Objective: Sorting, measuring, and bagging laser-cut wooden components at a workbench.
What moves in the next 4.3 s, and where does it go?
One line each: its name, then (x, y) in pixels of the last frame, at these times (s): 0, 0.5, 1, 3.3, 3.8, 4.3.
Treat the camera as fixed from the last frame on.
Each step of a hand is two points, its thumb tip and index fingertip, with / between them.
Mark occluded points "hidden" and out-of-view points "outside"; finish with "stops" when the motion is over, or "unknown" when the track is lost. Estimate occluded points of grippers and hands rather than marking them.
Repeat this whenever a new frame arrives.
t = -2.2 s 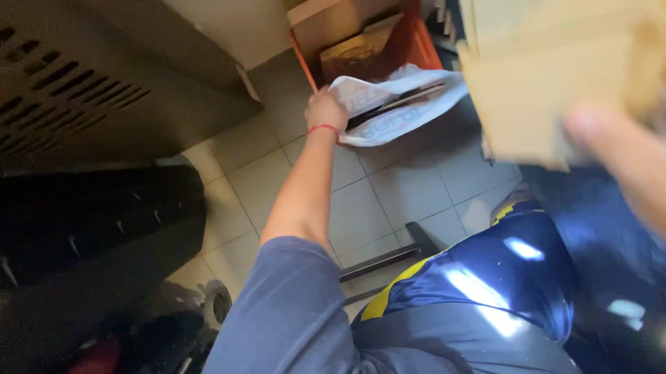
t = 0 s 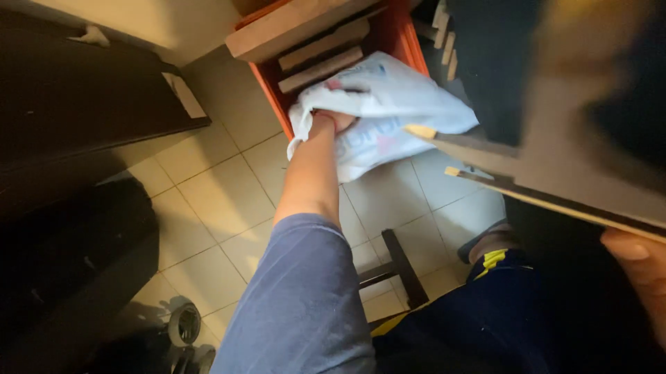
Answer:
white printed plastic bag: (380, 112) (363, 98) (374, 116) (333, 96) (333, 96) (321, 80)
bunch of plywood offcuts: hidden hidden (551, 114) (472, 115) (436, 194) (329, 189)
plywood sheet with 656 cutouts: hidden hidden hidden (284, 161) (247, 292) (291, 229)
left hand: (355, 101)/(353, 95) (368, 111)/(332, 83) (366, 105)/(358, 96) (232, 103)/(236, 76) (248, 228)/(241, 186) (302, 189)/(303, 182)

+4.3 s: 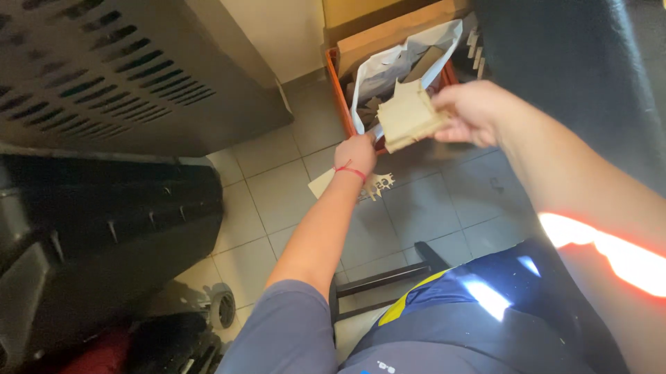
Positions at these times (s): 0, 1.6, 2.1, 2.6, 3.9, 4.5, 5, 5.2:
white printed plastic bag: (401, 75) (478, 163) stops
plywood sheet with 656 cutouts: (359, 185) outside outside outside outside outside outside outside
left hand: (374, 152)/(374, 149) outside outside outside outside outside outside outside

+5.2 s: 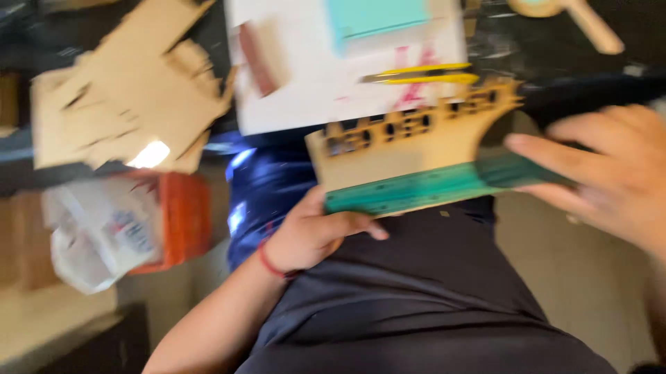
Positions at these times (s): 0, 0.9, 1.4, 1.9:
plywood sheet with 656 cutouts: (408, 151) (390, 121) (337, 93) (333, 102)
green transparent ruler: (453, 183) (471, 169) (409, 200) (411, 206)
left hand: (373, 230)/(383, 200) (331, 189)/(356, 151) (372, 209)/(375, 159) (361, 218)/(353, 140)
right hand: (523, 187)/(519, 139) (529, 193)/(529, 136) (457, 231)/(460, 189) (463, 232)/(463, 191)

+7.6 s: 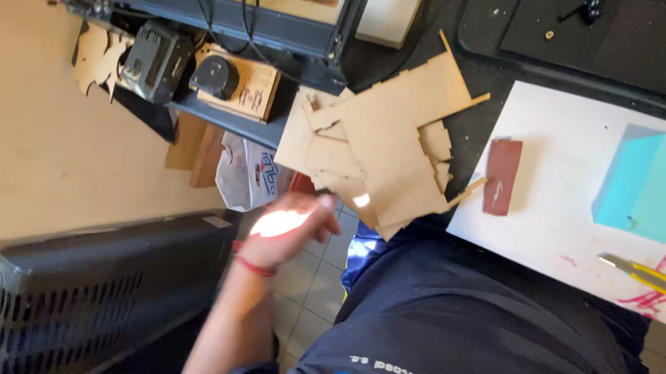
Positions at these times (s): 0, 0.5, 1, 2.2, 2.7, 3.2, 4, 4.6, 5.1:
large plywood offcut with thin prongs: (401, 140) (401, 140) (385, 133) (176, 244) (236, 160) hidden hidden hidden hidden
left hand: (329, 188)/(332, 224) (350, 181)/(354, 182) (342, 179)/(352, 195) (190, 254)/(188, 257) (233, 175)/(234, 176) (179, 135)/(173, 123) (197, 93)/(191, 73) (210, 89)/(201, 67) (219, 82)/(212, 61)

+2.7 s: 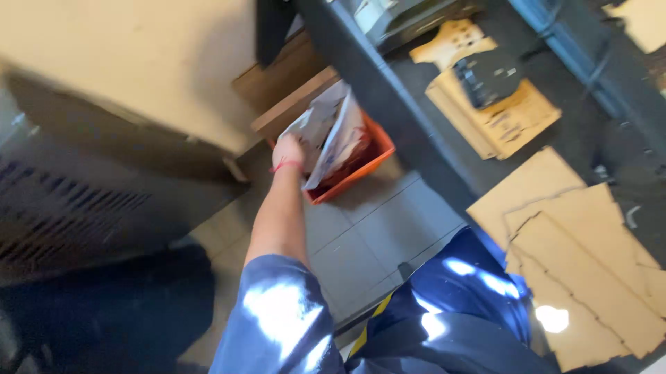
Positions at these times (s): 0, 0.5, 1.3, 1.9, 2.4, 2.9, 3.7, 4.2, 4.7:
black tool battery pack: (390, 16) (390, 16) (390, 16) outside outside outside outside stops
left hand: (307, 142)/(304, 142) (387, 105)/(402, 90) (438, 72)/(444, 44) (466, 81)/(464, 47) (464, 75)/(474, 47) (449, 42)/(486, 13) outside outside (271, 12)/outside

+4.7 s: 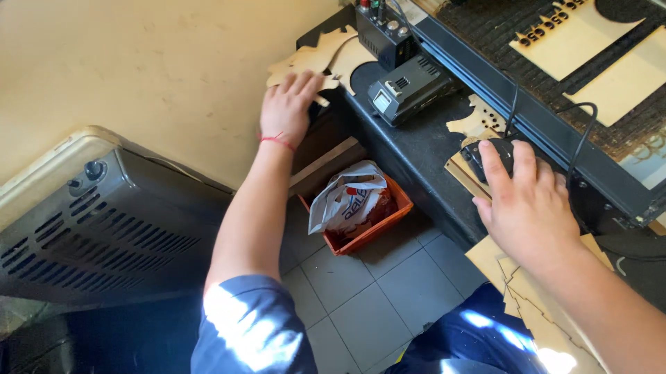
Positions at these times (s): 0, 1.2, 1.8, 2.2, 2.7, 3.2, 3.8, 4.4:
white printed plastic bag: (348, 199) (348, 199) (348, 199) (348, 199) (348, 199) (348, 199) (348, 199) (349, 178)
jagged spiky plywood scrap: (305, 62) (329, 195) (333, 200) (334, 195) (331, 186) (329, 201) (339, 194) hidden
left hand: (300, 101)/(318, 78) (333, 208)/(332, 201) (322, 215)/(323, 211) (330, 204)/(331, 196) (321, 199)/(318, 195) (320, 211)/(320, 206) (342, 200)/(340, 194) (355, 227)/(356, 229)

